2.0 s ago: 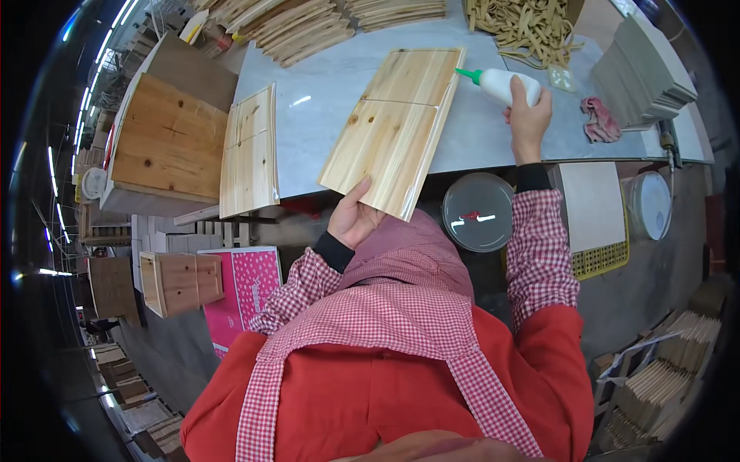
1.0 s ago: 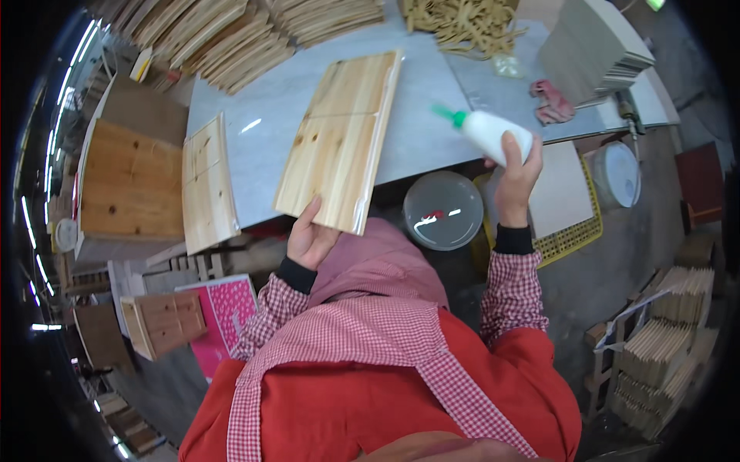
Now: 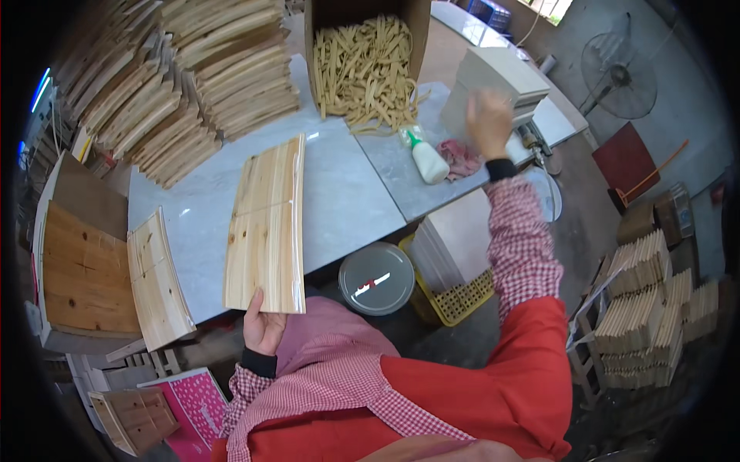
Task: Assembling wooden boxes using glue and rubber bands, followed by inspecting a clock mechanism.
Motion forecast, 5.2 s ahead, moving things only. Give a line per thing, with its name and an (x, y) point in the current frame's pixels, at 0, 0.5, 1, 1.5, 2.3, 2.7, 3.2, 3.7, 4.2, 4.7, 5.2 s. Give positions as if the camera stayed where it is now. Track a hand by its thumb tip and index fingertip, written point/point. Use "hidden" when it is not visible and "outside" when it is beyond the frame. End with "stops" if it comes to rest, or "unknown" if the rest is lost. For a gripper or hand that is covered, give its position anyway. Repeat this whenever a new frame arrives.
grooved pine panel: (267, 223) (259, 243) (255, 232) (241, 211) (264, 237) (265, 238) stops
grooved pine panel: (156, 277) (156, 277) (158, 283) (111, 264) (176, 266) (187, 256) (194, 240) (193, 243) (202, 245) (193, 244) (189, 253)
small thin plywood square: (512, 69) (512, 69) (512, 69) (512, 69) (512, 69) (512, 69) (512, 69) (512, 69) (504, 72) (249, 160) (232, 163)
left hand: (256, 291)/(267, 277) (275, 296)/(286, 285) (159, 330)/(177, 325) (101, 312)/(104, 290) (215, 323)/(197, 307) (224, 317)/(205, 299) (218, 315)/(201, 299) (222, 318)/(206, 303) (236, 315)/(227, 307) (233, 309)/(234, 320) (233, 319)/(220, 303)
right hand: (470, 99)/(477, 95) (409, 150)/(410, 140) (281, 304)/(251, 286) (282, 242)/(243, 237) (295, 309)/(264, 289) (294, 311)/(265, 292) (298, 288)/(292, 277) (502, 71)/(523, 61) (517, 88)/(518, 88) (306, 122)/(303, 114) (246, 140)/(242, 126)

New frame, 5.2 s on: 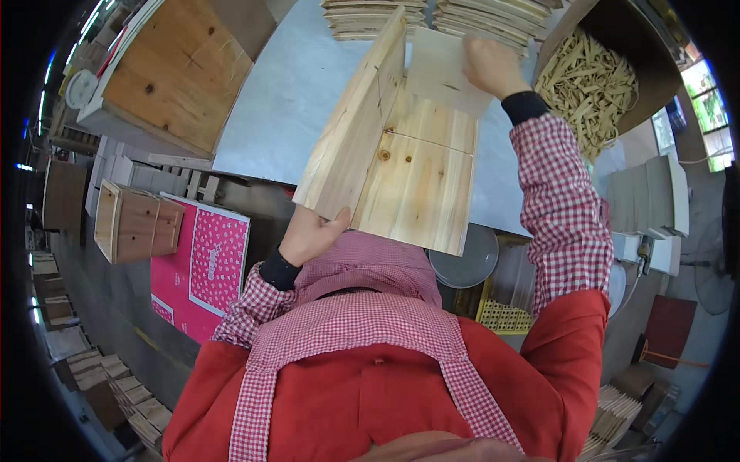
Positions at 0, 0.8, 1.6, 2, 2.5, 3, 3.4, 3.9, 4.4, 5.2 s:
grooved pine panel: (356, 121) (351, 115) (358, 114) (368, 115) (359, 136) (359, 136) (359, 136) (359, 136) (357, 153) (359, 138)
small thin plywood square: (446, 72) (442, 59) (441, 55) (445, 61) (454, 61) stops
larger thin plywood square: (575, 291) (575, 291) (575, 291) (575, 291) (575, 291) (558, 278) (566, 295) (460, 146) (427, 124) (429, 120)
left hand: (346, 211)/(340, 186) (336, 217)/(330, 198) (341, 218)/(336, 191) (344, 221)/(338, 192) (319, 236)/(318, 228) (532, 296)/(526, 302) (534, 299)/(539, 296) (343, 102)/(337, 54) (391, 130)/(387, 82) (381, 128)/(389, 89)
right hand: (469, 62)/(472, 48) (464, 49)/(463, 41) (451, 52)/(458, 34) (456, 57)/(462, 39) (544, 132)/(567, 124) (567, 285)/(577, 291) (584, 309)/(588, 309) (510, 140)/(524, 128) (473, 113)/(482, 99) (459, 116)/(477, 101)

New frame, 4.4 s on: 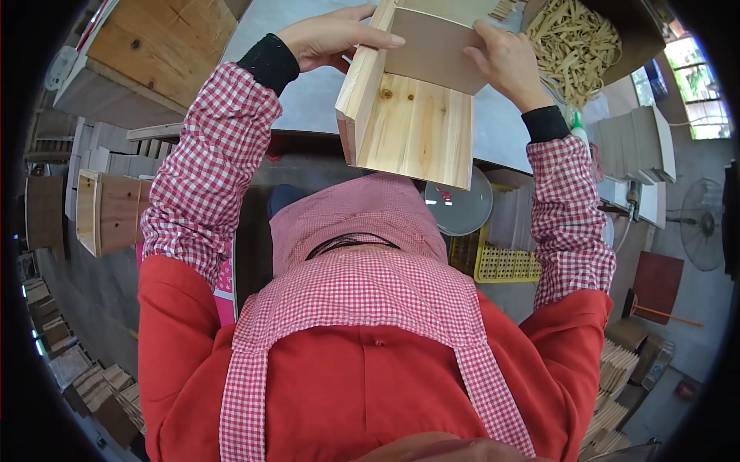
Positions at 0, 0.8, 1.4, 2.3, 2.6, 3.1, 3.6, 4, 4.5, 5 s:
grooved pine panel: (365, 79) (367, 66) (369, 49) (369, 65) (369, 65) (369, 65) (369, 65) (346, 69) (320, 68) (319, 74)
larger thin plywood square: (434, 52) (433, 50) (428, 41) (451, 52) stops
grooved pine panel: hidden hidden hidden hidden hidden (657, 115) (580, 123) (542, 117) (523, 108) (515, 98)
left hand: (408, 49)/(391, 15) (393, 51)/(391, 23) (386, 48)/(392, 24) unknown
right hand: (472, 48)/(480, 34) (458, 50)/(475, 37) (455, 50)/(469, 34) (519, 116)/(541, 99) (581, 43)/(618, 33) (691, 235)/(689, 214) (590, 186)/(592, 184) (530, 181)/(540, 172) (506, 169)/(511, 157) (494, 173)/(501, 167)

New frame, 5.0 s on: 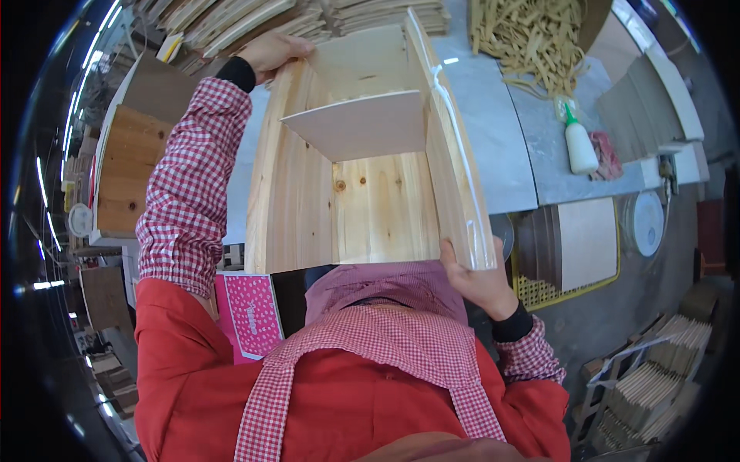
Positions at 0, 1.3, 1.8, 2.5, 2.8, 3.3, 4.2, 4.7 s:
grooved pine panel: (383, 202) (383, 202) (383, 202) (383, 202) (370, 211) (399, 193) (368, 233) (368, 233)
grooved pine panel: (289, 173) (291, 198) (285, 201) (285, 203) (282, 203) (307, 196) hidden hidden
small thin plywood square: (361, 62) (361, 62) (361, 62) (361, 62) (340, 70) (362, 64) hidden hidden
larger thin plywood square: (362, 126) (359, 133) (358, 133) (362, 130) (339, 144) (380, 114) (231, 283) (231, 283)
grooved pine panel: (451, 144) (453, 154) (452, 153) (452, 152) (438, 158) (477, 145) (384, 290) (384, 290)
left hand: (309, 46)/(315, 49) (322, 109)/(320, 114) (322, 108)/(319, 112) (323, 106)/(322, 105) (266, 85)/(290, 75) (315, 164)/(333, 155) unknown
right hand: (446, 243)/(453, 233) (451, 238)/(455, 215) (449, 238)/(455, 214) (446, 236)/(449, 217) (444, 244)/(446, 225) (466, 162)/(455, 160) (532, 157)/(519, 153) (528, 171)/(517, 165)

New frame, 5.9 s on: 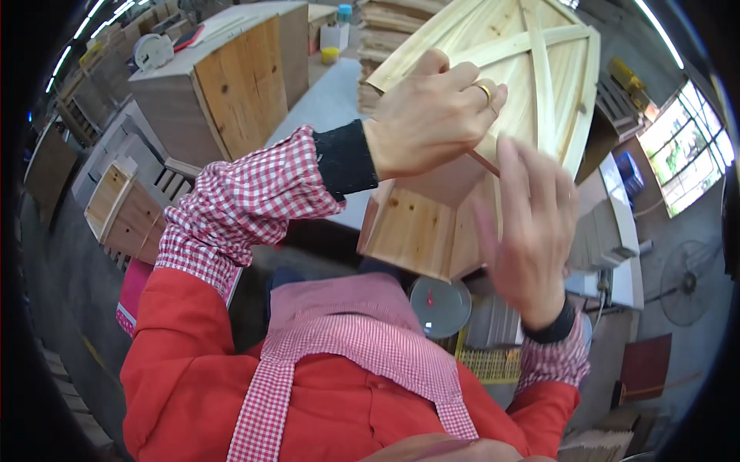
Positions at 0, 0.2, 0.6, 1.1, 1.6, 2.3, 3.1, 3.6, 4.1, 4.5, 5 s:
grooved pine panel: (375, 214) (370, 206) (361, 187) (366, 212) (372, 219) (379, 222) hidden hidden (370, 220) stops
grooved pine panel: (468, 240) (468, 240) (468, 240) (468, 240) (468, 240) (476, 260) hidden hidden (468, 257) stops
pine panel with X brace: (520, 64) (499, 104) (467, 149) (441, 158) (450, 163) (460, 167) (445, 169) stops
tan rubber band: hidden hidden hidden hidden hidden hidden (522, 201) (554, 204) (425, 294) (420, 224) (484, 200)
left hand: (469, 118)/(499, 95) (466, 167)/(484, 148) (389, 214)/(379, 154) (388, 206)/(393, 170) (375, 197)/(382, 168) (365, 196)/(374, 168) (350, 203)/(347, 164) (328, 172)/(311, 121) (408, 327)/(400, 306) (321, 203)/(304, 190) (320, 257)/(335, 237)
right hand: (500, 201)/(510, 143) (498, 180)/(502, 138) (503, 222)/(488, 186) (486, 220)/(468, 188) (469, 213)/(456, 190) (497, 248)/(513, 222) (525, 202)/(529, 197) (561, 190)/(564, 196) (426, 329)/(455, 320) (549, 264)/(547, 270) (473, 286)/(474, 284)

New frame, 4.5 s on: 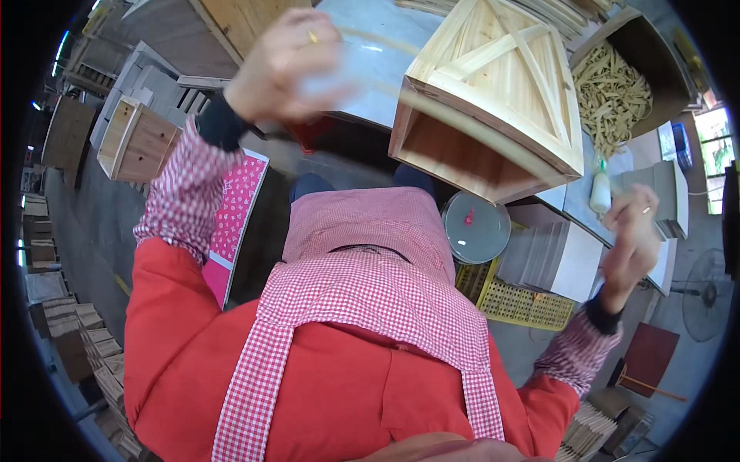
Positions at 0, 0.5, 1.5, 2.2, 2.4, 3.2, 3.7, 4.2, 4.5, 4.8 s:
tan rubber band: (474, 125) (546, 119) (477, 93) (487, 75) (464, 67) (518, 56) stops
tan rubber band: hidden hidden hidden hidden hidden hidden hidden (621, 63) (606, 30) (642, 41)
left hand: (346, 88)/(322, 72) (351, 161)/(369, 139) (548, 182)/(568, 175) (432, 103)/(442, 55) (425, 109)/(433, 70) (380, 116)/(387, 81) (416, 126)/(427, 91) (435, 75)/(439, 19) (344, 56)/(343, 11) (174, 29)/(171, 20)
right hand: (621, 215)/(613, 222) (521, 215)/(522, 214) (580, 132)/(579, 133) (543, 79)/(543, 64) (477, 60)/(480, 52) (572, 110)/(576, 116) (588, 116)/(591, 119) (627, 44)/(636, 62) (619, 43)/(636, 68) (622, 16)/(647, 53)

